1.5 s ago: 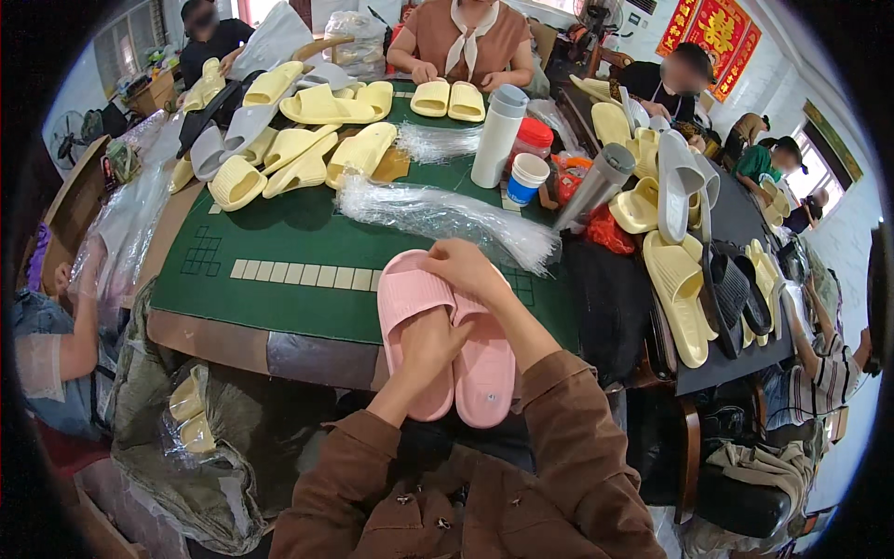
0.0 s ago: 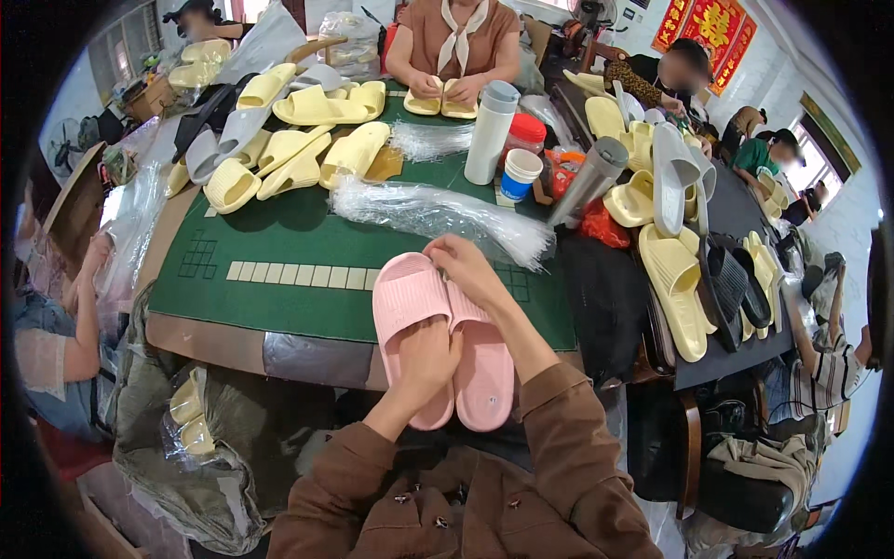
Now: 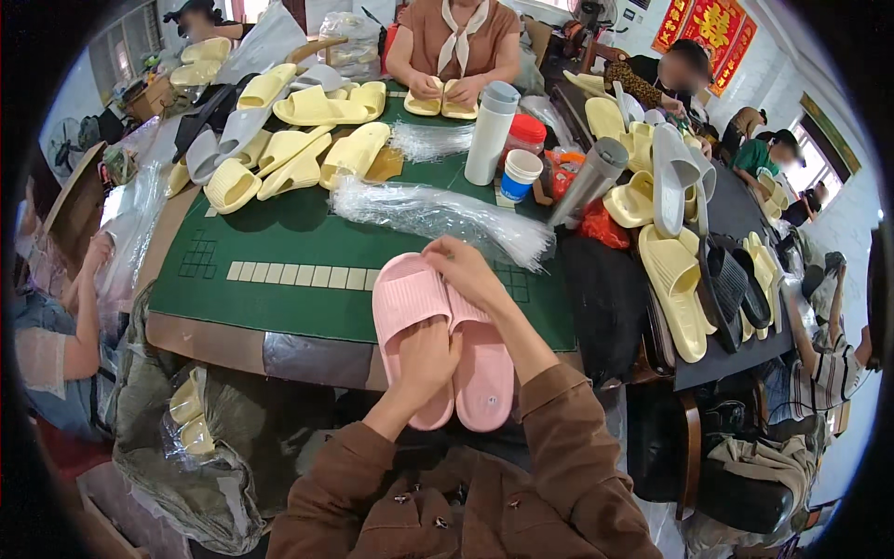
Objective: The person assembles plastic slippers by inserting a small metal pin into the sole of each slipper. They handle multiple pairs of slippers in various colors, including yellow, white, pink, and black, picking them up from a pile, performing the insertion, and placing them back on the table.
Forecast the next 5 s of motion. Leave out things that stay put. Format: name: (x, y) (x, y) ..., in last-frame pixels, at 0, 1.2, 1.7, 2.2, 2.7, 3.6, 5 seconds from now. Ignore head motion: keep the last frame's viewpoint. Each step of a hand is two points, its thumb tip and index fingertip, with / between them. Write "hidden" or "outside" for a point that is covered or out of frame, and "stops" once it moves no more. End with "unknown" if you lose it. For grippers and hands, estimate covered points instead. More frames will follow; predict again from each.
thin clear plastic tie: (432, 261) (440, 261) (436, 242) (449, 243) stops
left hand: (459, 332)/(442, 325) (476, 333)/(443, 315) (432, 281)/(431, 245) (445, 245)/(447, 236) (443, 245)/(444, 233) (444, 248)/(444, 244) (441, 250)/(441, 247)
right hand: (428, 258)/(427, 257) (435, 246)/(434, 257) (438, 241)/(441, 244) (462, 243)/(458, 232) (452, 242)/(446, 237) (458, 242)/(460, 232) (453, 249)/(448, 240)

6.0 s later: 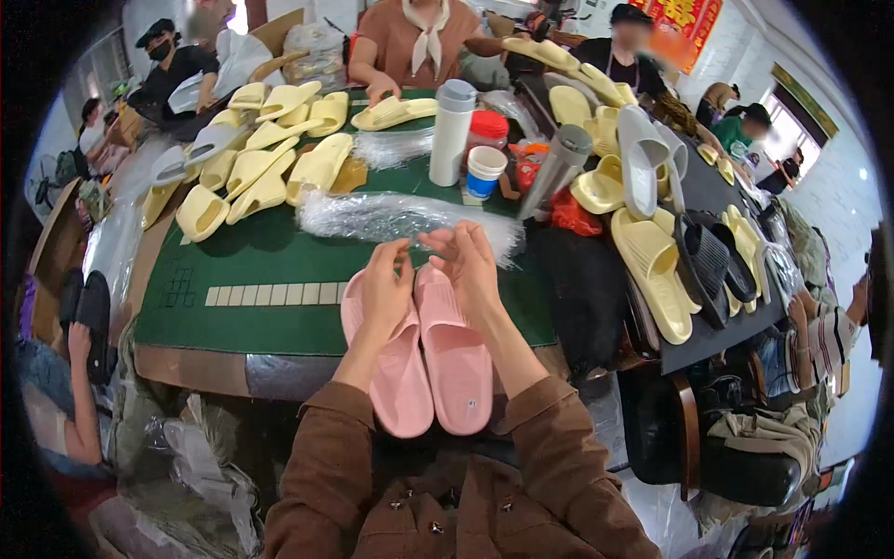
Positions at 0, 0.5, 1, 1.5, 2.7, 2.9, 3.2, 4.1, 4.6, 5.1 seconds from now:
pink slipper: (391, 355) (391, 355) (391, 355) (392, 340) (168, 317) stops
pink slipper: (453, 349) (453, 349) (453, 349) (451, 345) (201, 317) stops
black slipper: (703, 266) (703, 266) (693, 260) (726, 253) (533, 250) (439, 282) (378, 345) (389, 339) stops
black slipper: (735, 261) (735, 261) (731, 259) (751, 242) (562, 223) (454, 261) (457, 296) (452, 337) (460, 330) (460, 330)
left hand: (407, 259)/(407, 241) (400, 261)/(405, 244) (406, 302)/(413, 279) (421, 368)/(417, 335) (281, 293)/(271, 265) (320, 293)/(314, 266) (352, 316)/(313, 275) (359, 319)/(357, 287) stops
right hand: (464, 225)/(456, 227) (676, 270)/(670, 262) (713, 276)/(713, 281) (766, 259)/(757, 265) (585, 259)/(573, 264) (464, 293)/(462, 306) (396, 363)/(380, 329) (474, 325)/(477, 285) (538, 239)/(535, 202) (576, 219)/(543, 174)

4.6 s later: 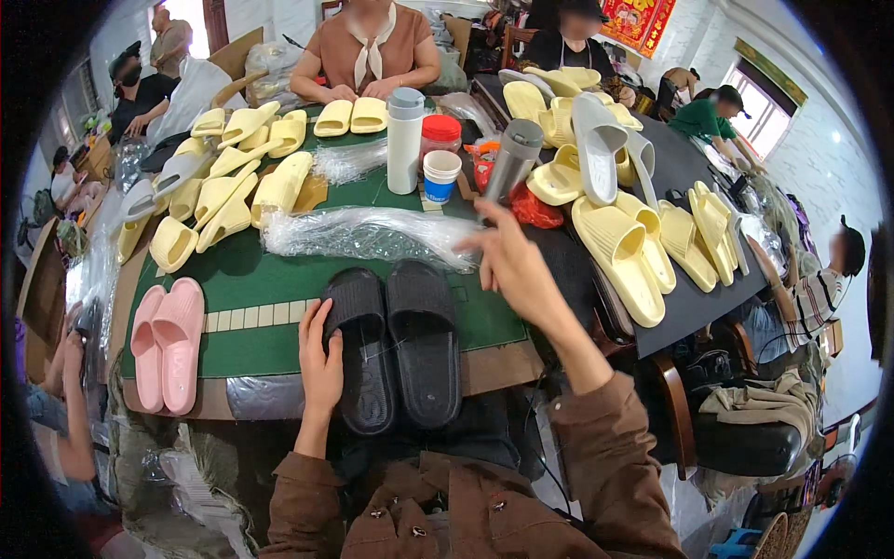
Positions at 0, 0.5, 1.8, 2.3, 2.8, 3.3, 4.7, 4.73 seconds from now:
black slipper: (360, 349) (357, 350) (341, 345) stops
thin clear plastic tie: hidden (449, 233) (380, 371) (392, 361) (392, 367) (354, 352) (378, 379) (378, 382)
left hand: (335, 331)/(330, 302) (336, 336)/(329, 303) (388, 375)/(395, 376) (390, 372)/(388, 354) (383, 372)/(388, 366) (354, 385)/(361, 368) (353, 337)/(358, 321) (352, 338)/(354, 321)
right hand: (491, 238)/(485, 202) (507, 215)/(466, 175) (385, 374)/(374, 353) (399, 342)/(393, 355) (402, 345)/(397, 359) (446, 339)/(434, 328) (399, 458)/(383, 452) (405, 457)/(387, 450)

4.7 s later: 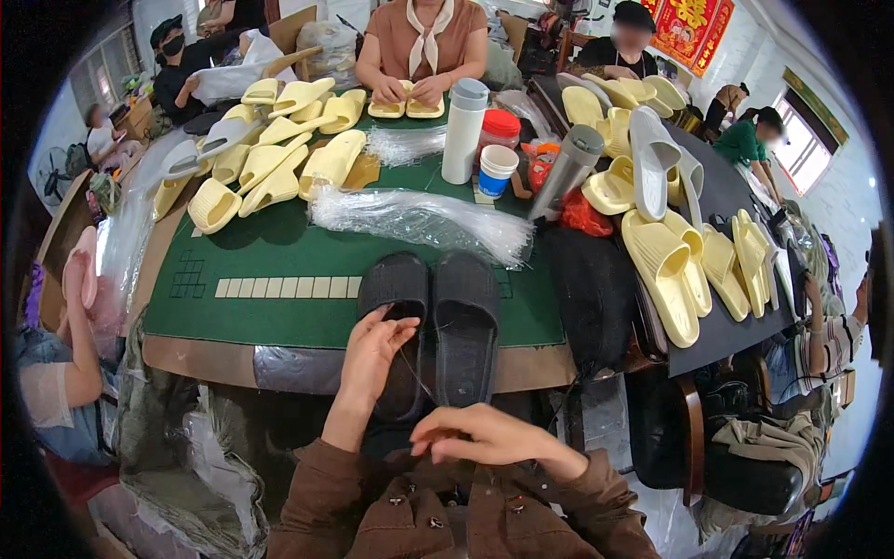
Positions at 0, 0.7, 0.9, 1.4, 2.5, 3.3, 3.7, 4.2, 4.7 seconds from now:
thin clear plastic tie: (413, 369) (424, 357) (429, 345) (439, 350) (449, 323) (438, 327) (439, 321) (426, 259) (436, 256)
left hand: (390, 321)/(393, 305) (414, 332)/(396, 307) (430, 346)/(398, 306) (447, 353)/(410, 304) (431, 373)/(408, 308) (437, 337)/(408, 303) (435, 327)/(411, 310) (436, 316)/(413, 319) (437, 310)/(414, 315)
right hand: (433, 447)/(414, 438) (475, 370)/(455, 335) (469, 350)/(454, 321) (468, 328)/(444, 317) (468, 352)/(459, 334) (457, 330)/(456, 325) (455, 330)/(456, 324) (451, 337)/(451, 319) (464, 259)/(459, 250)

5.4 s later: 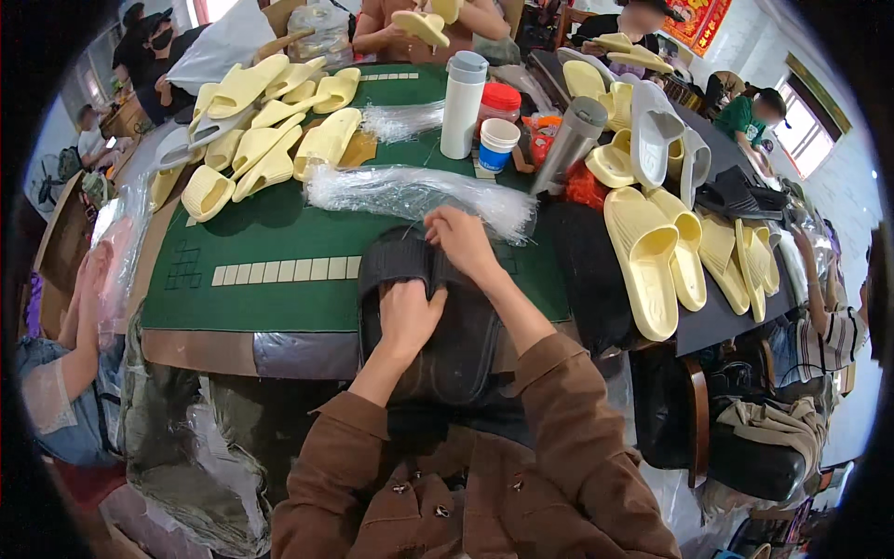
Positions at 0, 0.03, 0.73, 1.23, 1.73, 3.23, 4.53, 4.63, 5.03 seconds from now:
left hand: (444, 287)/(421, 297) (444, 287)/(421, 298) (426, 224)/(425, 214) (431, 225)/(425, 221) (425, 231)/(424, 224) (425, 229)/(423, 221) (411, 215)/(421, 202) (412, 226)/(425, 212) (450, 341)/(442, 305)
right hand: (439, 218)/(431, 223) (440, 220)/(432, 225) (443, 221)/(437, 221) (444, 219)/(439, 218) (444, 217)/(440, 219) (440, 219)/(440, 218) (661, 240)/(673, 224) stops

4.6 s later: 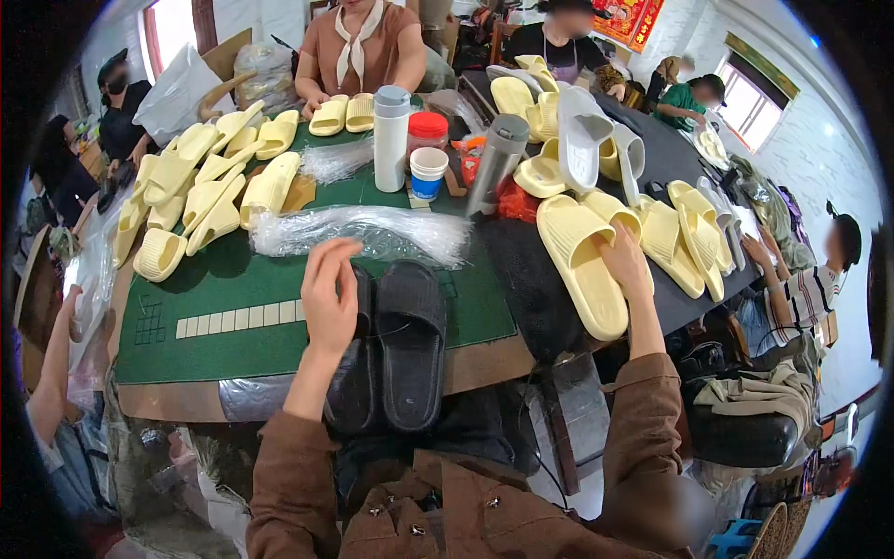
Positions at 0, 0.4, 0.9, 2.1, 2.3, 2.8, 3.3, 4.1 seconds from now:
black slipper: (351, 349) (343, 342) (224, 350) (148, 355) stops
black slipper: (411, 344) (412, 342) (277, 344) (183, 340) stops
yellow slipper: (583, 264) (585, 265) (587, 266) (438, 373) (385, 370) (348, 365) (339, 363) (347, 354)
yellow slipper: (619, 232) (620, 231) (623, 233) (468, 301) (438, 317) (431, 324) (401, 346) (406, 342)
left hand: (349, 264)/(359, 249) (401, 369)/(389, 335) (259, 356)/(248, 333) (301, 355)/(297, 330) (337, 361)/(329, 333) (317, 359)/(315, 320) (315, 355)/(307, 316) (324, 349)/(315, 312)
right hand: (604, 240)/(615, 221) (608, 237)/(617, 220) (607, 239)/(617, 221) (458, 337)/(457, 315) (408, 347)/(417, 311) (457, 312)/(459, 276) (438, 327)/(438, 297) (523, 223)/(505, 202)

